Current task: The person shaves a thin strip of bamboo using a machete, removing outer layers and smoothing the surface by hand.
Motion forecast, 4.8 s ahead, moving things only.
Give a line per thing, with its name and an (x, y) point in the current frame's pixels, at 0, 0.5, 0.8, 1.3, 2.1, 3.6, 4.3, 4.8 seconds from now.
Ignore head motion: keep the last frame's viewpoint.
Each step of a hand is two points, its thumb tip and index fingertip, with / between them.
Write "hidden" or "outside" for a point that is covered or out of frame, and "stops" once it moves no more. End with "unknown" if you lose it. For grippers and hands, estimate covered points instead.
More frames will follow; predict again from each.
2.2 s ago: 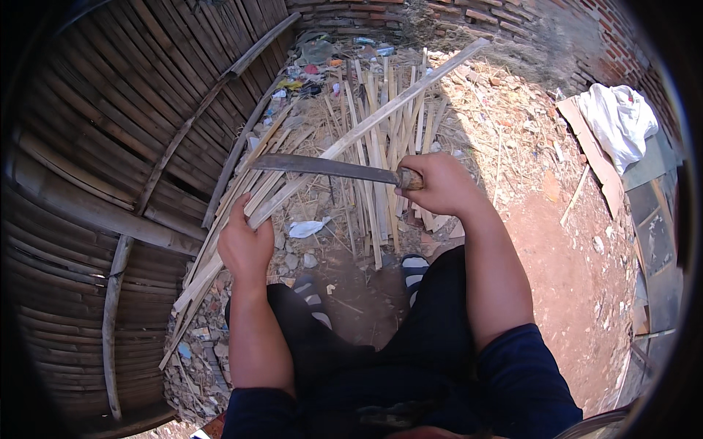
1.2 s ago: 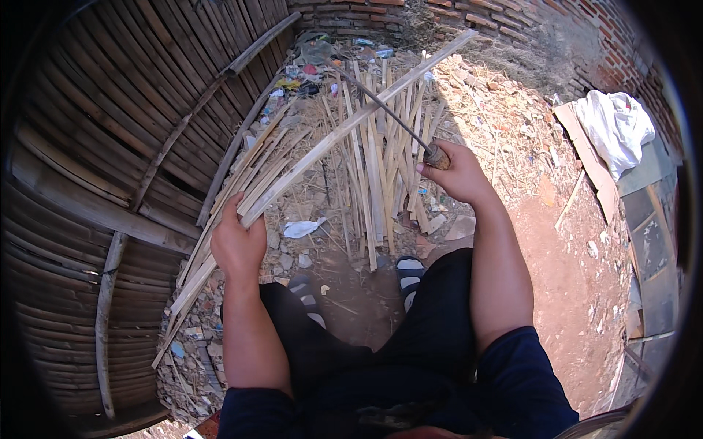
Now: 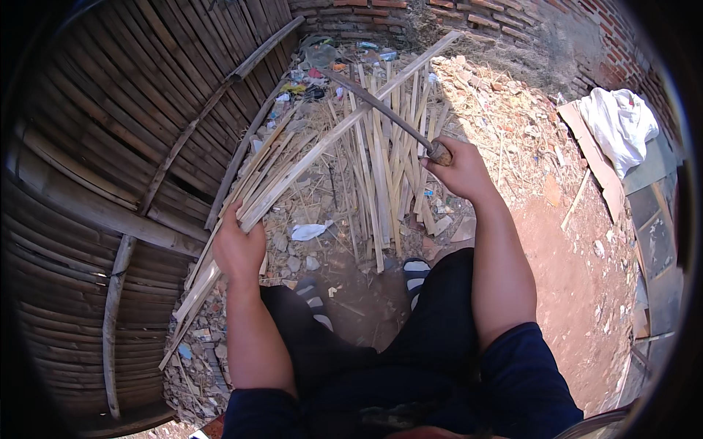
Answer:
machete with wooden handle: (387, 111) (314, 203) (394, 108) (341, 150) (372, 117) (360, 139) (363, 137) (387, 120)
long pale bamboo strip: (312, 155) (329, 167) (326, 164) (320, 164) (316, 159) (323, 159) (315, 149) (319, 159)
left hand: (257, 219)/(240, 205) (274, 221)/(256, 205) (273, 220)/(255, 203) (270, 222)/(250, 205) (258, 217)/(240, 198) (280, 215)/(261, 204) (256, 220)/(239, 201) (250, 214)/(229, 198)
right hand: (420, 167)/(427, 151) (382, 206)/(386, 192) (421, 162)/(429, 148) (401, 183)/(405, 165) (411, 170)/(419, 159) (405, 181)/(413, 166) (417, 180)/(425, 160) (426, 175)/(431, 155)

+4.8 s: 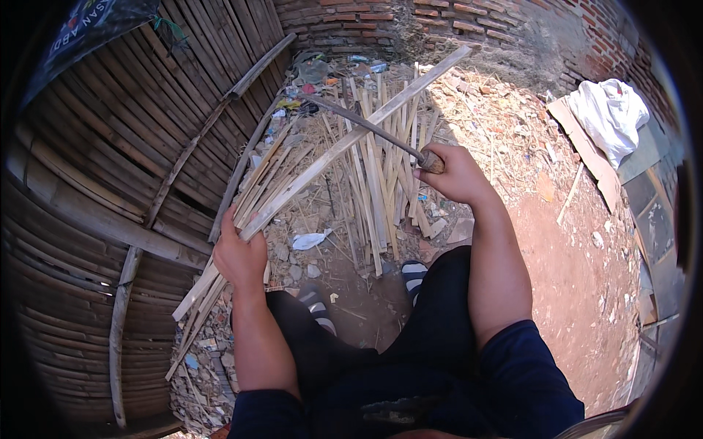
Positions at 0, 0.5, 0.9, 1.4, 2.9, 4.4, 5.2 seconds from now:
machete with wooden handle: (376, 130) (347, 153) (319, 201) (340, 161) (303, 205) (353, 145) (371, 132)
long pale bamboo strip: (315, 169) (313, 182) (317, 186) (306, 180) (317, 178) (316, 176) (308, 168)
left hand: (254, 221)/(233, 207) (257, 229)/(240, 211) (265, 227)/(246, 208) (257, 233)/(235, 208) (265, 231)/(248, 214) (262, 230)/(247, 214) (261, 224)/(244, 213)
right hand: (415, 178)/(419, 159) (397, 187)/(404, 173) (380, 215)/(384, 195) (389, 196)/(398, 184) (372, 213)/(375, 200) (402, 184)/(407, 173) (411, 180)/(417, 167)

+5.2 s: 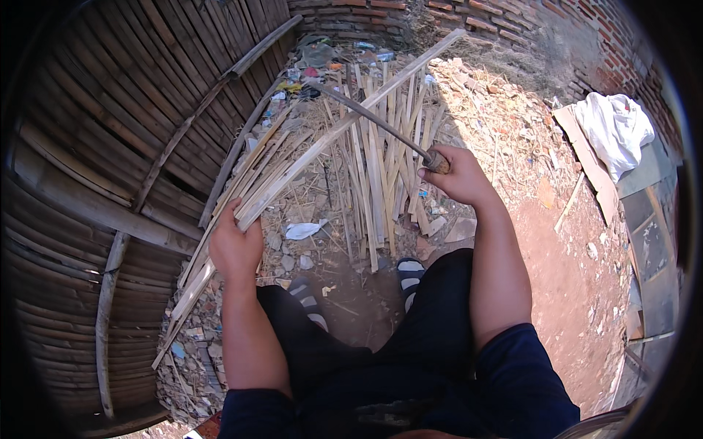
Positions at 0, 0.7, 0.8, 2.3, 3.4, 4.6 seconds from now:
machete with wooden handle: (380, 122) (392, 94) (395, 90) (346, 149) (409, 88) (352, 133)
long pale bamboo strip: (309, 156) (323, 154) (323, 153) (320, 152) (306, 146) (310, 164)
right hand: (419, 176)/(426, 163) (415, 159)/(425, 146) (419, 153)/(429, 142) (400, 191)/(408, 173) (421, 158)/(430, 148) (397, 179)/(403, 161)

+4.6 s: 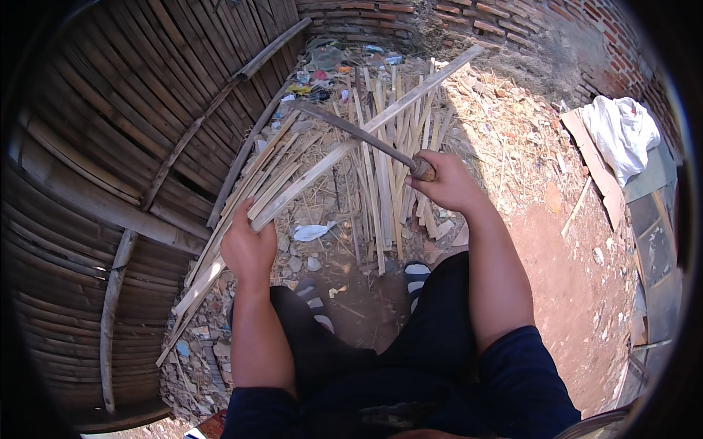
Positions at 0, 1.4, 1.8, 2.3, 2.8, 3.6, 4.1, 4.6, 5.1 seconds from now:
machete with wooden handle: (364, 136) (418, 97) (320, 216) (373, 133) (422, 96) (366, 132) (397, 103) (382, 121) (332, 194)
long pale bamboo strip: (322, 166) (322, 167) (334, 173) (327, 156) (327, 166) (332, 157) (301, 166) (309, 167) (329, 174)
left hand: (265, 220)/(248, 200) (264, 221)/(247, 201) (275, 222)/(258, 203) (270, 215)/(248, 197) (273, 221)/(255, 203) (276, 220)/(261, 203) (242, 227)/(224, 207) (256, 227)/(242, 204) (269, 224)/(253, 202)
right hand: (408, 182)/(414, 165) (435, 159)/(443, 149) (388, 225)/(393, 209) (420, 183)/(427, 169) (435, 155)/(446, 149) (417, 181)/(425, 169) (427, 165)/(436, 155) (419, 175)/(429, 165) (396, 214)/(402, 198)

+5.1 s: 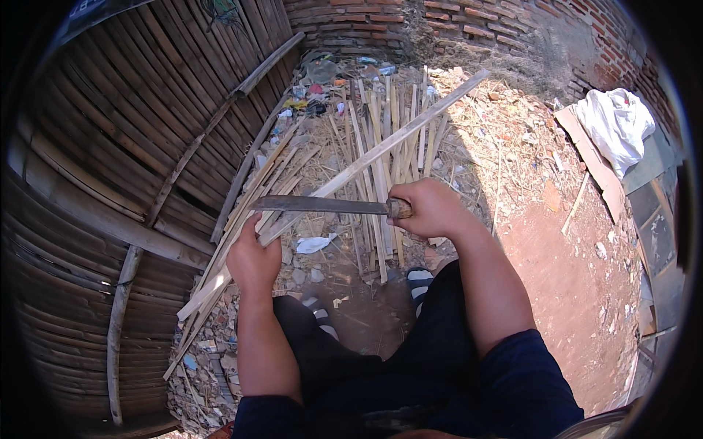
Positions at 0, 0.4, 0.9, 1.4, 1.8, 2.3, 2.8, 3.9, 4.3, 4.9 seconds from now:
machete with wooden handle: (332, 205) (379, 138) (402, 118) (363, 145) (326, 207) (385, 134) (399, 116) (328, 200) (336, 187) (348, 170)
long pale bamboo strip: (328, 187) (325, 183) (321, 175) (319, 177) (331, 180) (320, 176) (320, 175) (327, 180) (325, 179) (331, 184)
right hand: (394, 222)/(400, 206) (419, 188)/(429, 178) (427, 173)/(438, 167) (410, 191)/(419, 182) (390, 226)/(400, 209) (420, 187)/(429, 177) (423, 175)/(431, 167) (394, 218)/(400, 204) (396, 212)/(399, 197) (402, 206)/(412, 194)

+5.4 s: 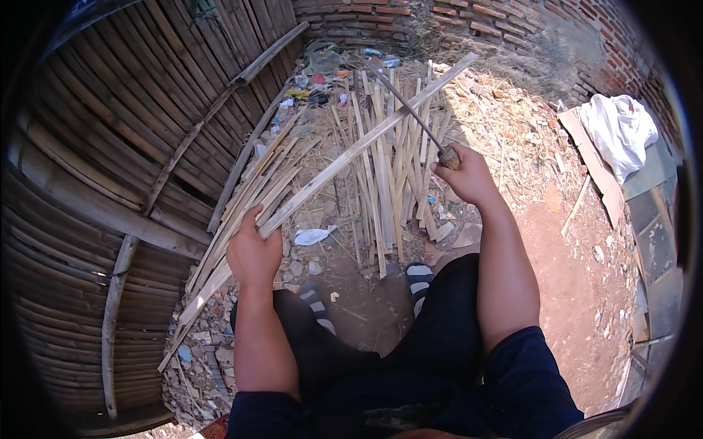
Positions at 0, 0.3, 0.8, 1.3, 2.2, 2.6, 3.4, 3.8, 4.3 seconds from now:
machete with wooden handle: (413, 113) (340, 178) (389, 124) (371, 148) (393, 121) (361, 144) (414, 107) (338, 179) (330, 194)
long pale bamboo strip: (326, 175) (333, 174) (315, 170) (335, 166) (340, 149) (328, 160) (319, 170) (325, 171) (327, 175)
right hand: (430, 167)/(441, 161) (399, 206)/(404, 190) (422, 178)/(434, 171) (420, 189)/(427, 176) (426, 177)/(433, 164) (418, 187)/(425, 176) (438, 164)/(448, 159) (403, 205)/(406, 188) (395, 217)/(396, 200)

